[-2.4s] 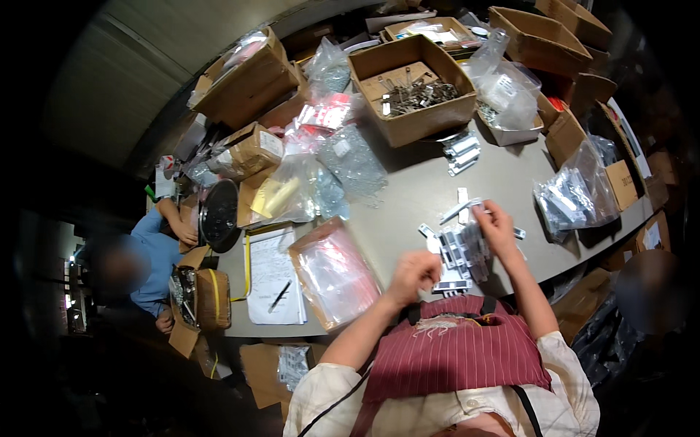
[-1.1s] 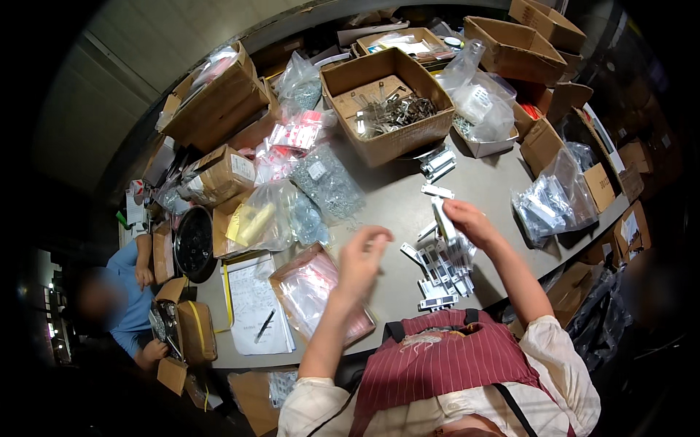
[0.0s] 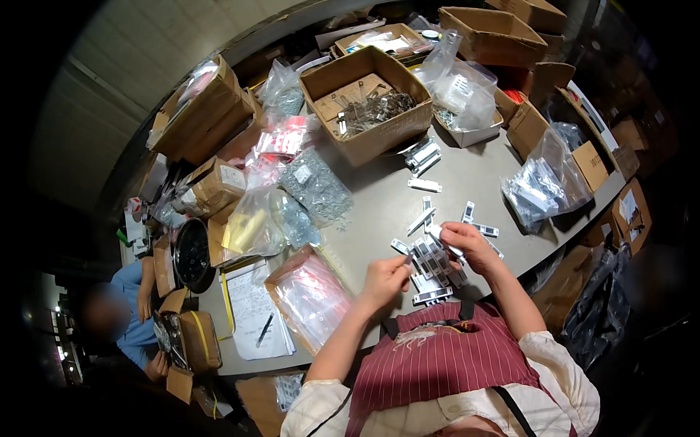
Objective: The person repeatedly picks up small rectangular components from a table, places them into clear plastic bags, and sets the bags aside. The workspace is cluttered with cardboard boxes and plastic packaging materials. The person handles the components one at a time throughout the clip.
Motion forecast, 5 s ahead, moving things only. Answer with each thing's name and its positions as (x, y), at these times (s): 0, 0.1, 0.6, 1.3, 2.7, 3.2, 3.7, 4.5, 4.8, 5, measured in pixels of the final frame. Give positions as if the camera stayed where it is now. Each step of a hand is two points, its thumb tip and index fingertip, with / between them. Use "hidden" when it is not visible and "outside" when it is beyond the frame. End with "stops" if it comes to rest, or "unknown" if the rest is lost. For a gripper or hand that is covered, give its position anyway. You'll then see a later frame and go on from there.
white rectangular latch component: (444, 243) (447, 243) (437, 255) hidden hidden hidden hidden hidden hidden hidden
white rectangular latch component: (424, 186) (424, 186) (424, 186) (423, 181) (415, 241) (448, 193) hidden hidden hidden hidden
small bunch of white latch components: hidden hidden hidden hidden hidden hidden (422, 161) (420, 222) (423, 235) (421, 251)
left hand: (411, 269)/(409, 278) (404, 278)/(412, 285) (432, 251)/(429, 262) (396, 236)/(410, 251) (423, 254)/(425, 264) (234, 222)/(245, 229) (247, 200)/(249, 191) (410, 217)/(410, 214) (408, 230)/(410, 230) (414, 237)/(409, 244)
right hand: (443, 233)/(440, 245) (448, 231)/(442, 244) (436, 245)/(421, 236) (424, 186)/(430, 176) (417, 230)/(415, 232) (450, 193)/(450, 197) (429, 168)/(428, 143) (434, 215)/(415, 213) (427, 225)/(417, 230) (418, 231)/(413, 244)

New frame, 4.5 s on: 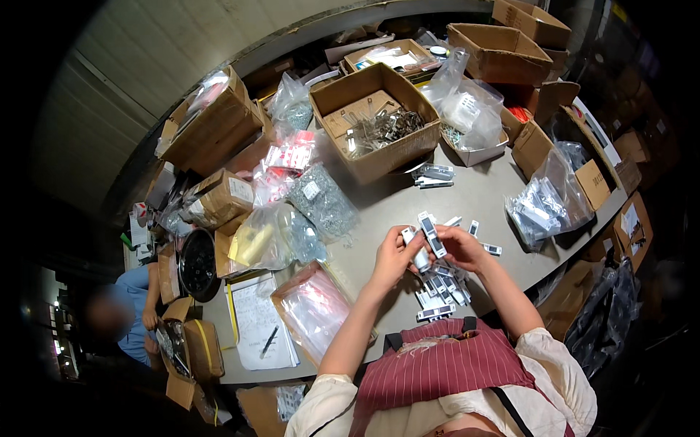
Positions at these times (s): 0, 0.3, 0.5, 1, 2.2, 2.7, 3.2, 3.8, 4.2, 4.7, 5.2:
small bunch of white latch components: (427, 240) (428, 254) (426, 269) (420, 268) (418, 275) (429, 258) (430, 266) (432, 242) (427, 244) (428, 258) (439, 255)
left hand: (417, 236)/(416, 232) (414, 248)/(416, 248) (420, 255)/(415, 261) (420, 267)/(415, 280) (384, 272)/(385, 268) (389, 269)/(391, 271) (421, 273)/(423, 289) (273, 234)/(274, 241) (349, 249)/(352, 249) (431, 280)/(426, 289) (267, 239)/(263, 250)
right hand: (440, 234)/(422, 232) (433, 244)/(423, 248) (424, 250)/(419, 262) (419, 256)/(416, 268) (424, 260)/(417, 279) (436, 243)/(416, 253) (429, 252)/(419, 261) (440, 241)/(428, 252) (436, 232)/(421, 241) (426, 247)/(421, 252) (436, 265)/(439, 255)

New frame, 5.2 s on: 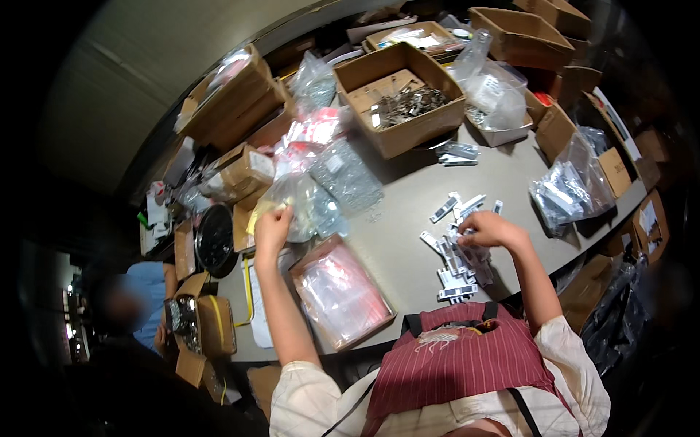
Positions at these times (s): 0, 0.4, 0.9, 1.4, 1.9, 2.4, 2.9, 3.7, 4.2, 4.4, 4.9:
small bunch of white latch components: (463, 151) (462, 151) (439, 201) (434, 228) (433, 231) (434, 237) (444, 249) (457, 233) (446, 233) stops
left hand: (291, 208)/(285, 219) (320, 198)/(326, 197) (433, 210)/(429, 214) (430, 220)/(420, 224) (422, 226)/(421, 226) (425, 233)/(424, 226) (433, 232)/(420, 236) (426, 251)/(419, 252) (457, 244)/(452, 263) (457, 260)/(451, 276) (460, 255)/(455, 273)
right hand: (462, 243)/(464, 234) (463, 165)/(470, 148) (439, 222)/(448, 207) (437, 227)/(431, 215) (439, 225)/(427, 210) (436, 227)/(424, 222) (440, 228)/(432, 235) (456, 211)/(450, 222) (451, 214)/(444, 221) (454, 211)/(449, 221) (456, 210)/(447, 220)

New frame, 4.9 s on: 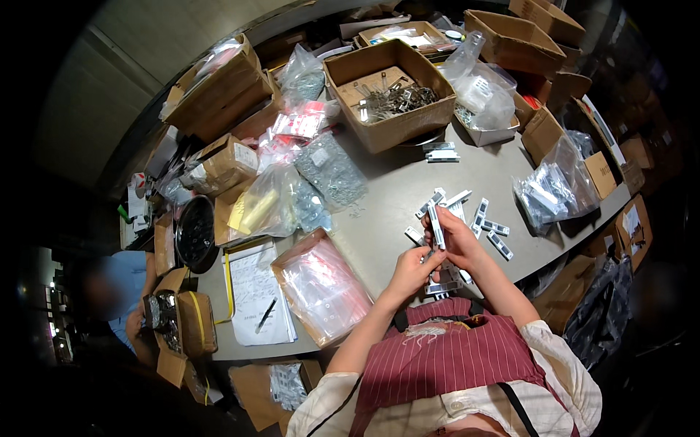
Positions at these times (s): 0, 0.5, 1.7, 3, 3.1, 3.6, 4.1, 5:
small bunch of white latch components: (435, 226) (457, 219) (433, 231) hidden hidden hidden hidden hidden
small bunch of white latch components: (443, 156) (443, 156) (443, 156) (443, 156) (437, 155) (435, 167) (439, 162) (419, 210)
left hand: (444, 251)/(439, 270) (252, 198)/(264, 205) (421, 237)/(410, 232) (266, 206)/(264, 207) (255, 201)/(256, 199) (368, 219)/(364, 209) (412, 208)/(411, 199) (416, 218)/(421, 224)
right hand: (439, 207)/(431, 217) (460, 195)/(452, 207) (444, 206)/(430, 218) (440, 196)/(440, 182) (440, 168)/(444, 149) (438, 183)/(448, 169) (446, 162)/(446, 163) (427, 219)/(423, 226)

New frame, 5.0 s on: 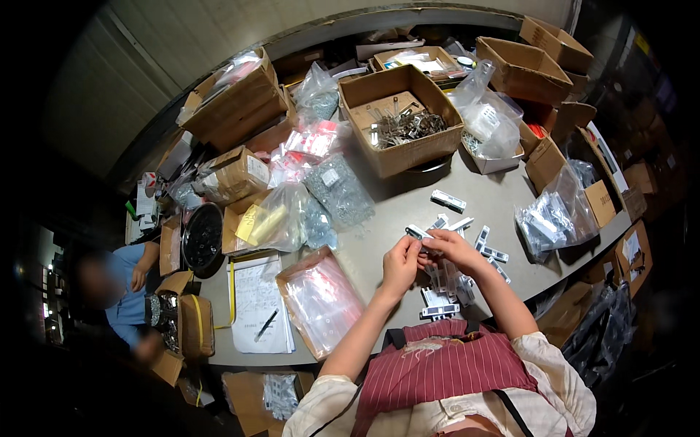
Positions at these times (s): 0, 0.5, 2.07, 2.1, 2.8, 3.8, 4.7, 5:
small bunch of white latch components: (421, 235) (433, 245) (420, 245) (421, 245) (427, 258) (430, 264) (461, 224) hidden
left hand: (418, 242)/(422, 248) (402, 238)/(406, 251) (415, 265)/(402, 262) (424, 270)/(408, 266) (427, 284)/(416, 273) (425, 267)/(423, 274) (284, 221)/(282, 229) (285, 209)/(287, 207)
right hand: (428, 244)/(424, 251) (442, 235)/(428, 242) (431, 232)/(416, 239) (431, 233)/(416, 240) (426, 244)/(421, 252) (437, 243)/(425, 252) (472, 218)/(474, 222) (448, 201)/(451, 194)

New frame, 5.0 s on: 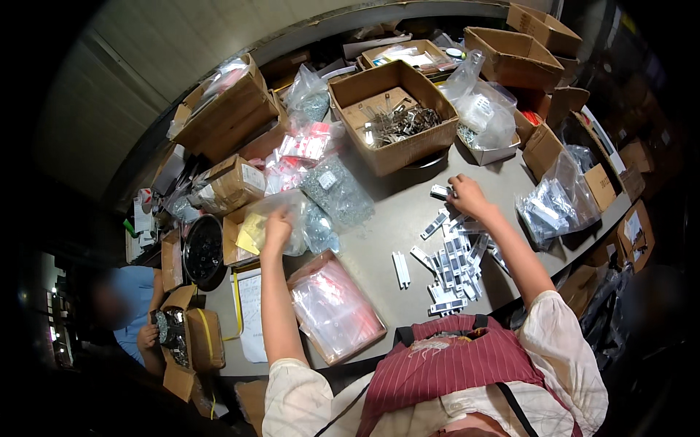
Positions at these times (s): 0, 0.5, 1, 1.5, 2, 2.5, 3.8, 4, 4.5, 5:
pair of white latch components: (443, 193) (435, 224) (449, 271) (445, 249) (438, 249) (449, 246) (438, 251) (439, 248) (466, 229) (480, 229)
left hand: (287, 214)/(289, 211) (384, 238)/(383, 231) (430, 264)/(417, 268) (398, 254)/(401, 269) (408, 250)/(416, 253) (398, 243)/(405, 257) (441, 264)/(445, 280) (442, 265)/(444, 283) (322, 240)/(336, 252) (307, 228)/(303, 236)
right hand: (451, 196)/(453, 188) (436, 225)/(433, 225) (437, 251)/(431, 272) (445, 229)/(432, 245) (445, 231)/(429, 243) (453, 234)/(441, 236) (446, 241)/(439, 233) (445, 242)/(439, 231) (468, 227)/(468, 214) (483, 228)/(481, 216)

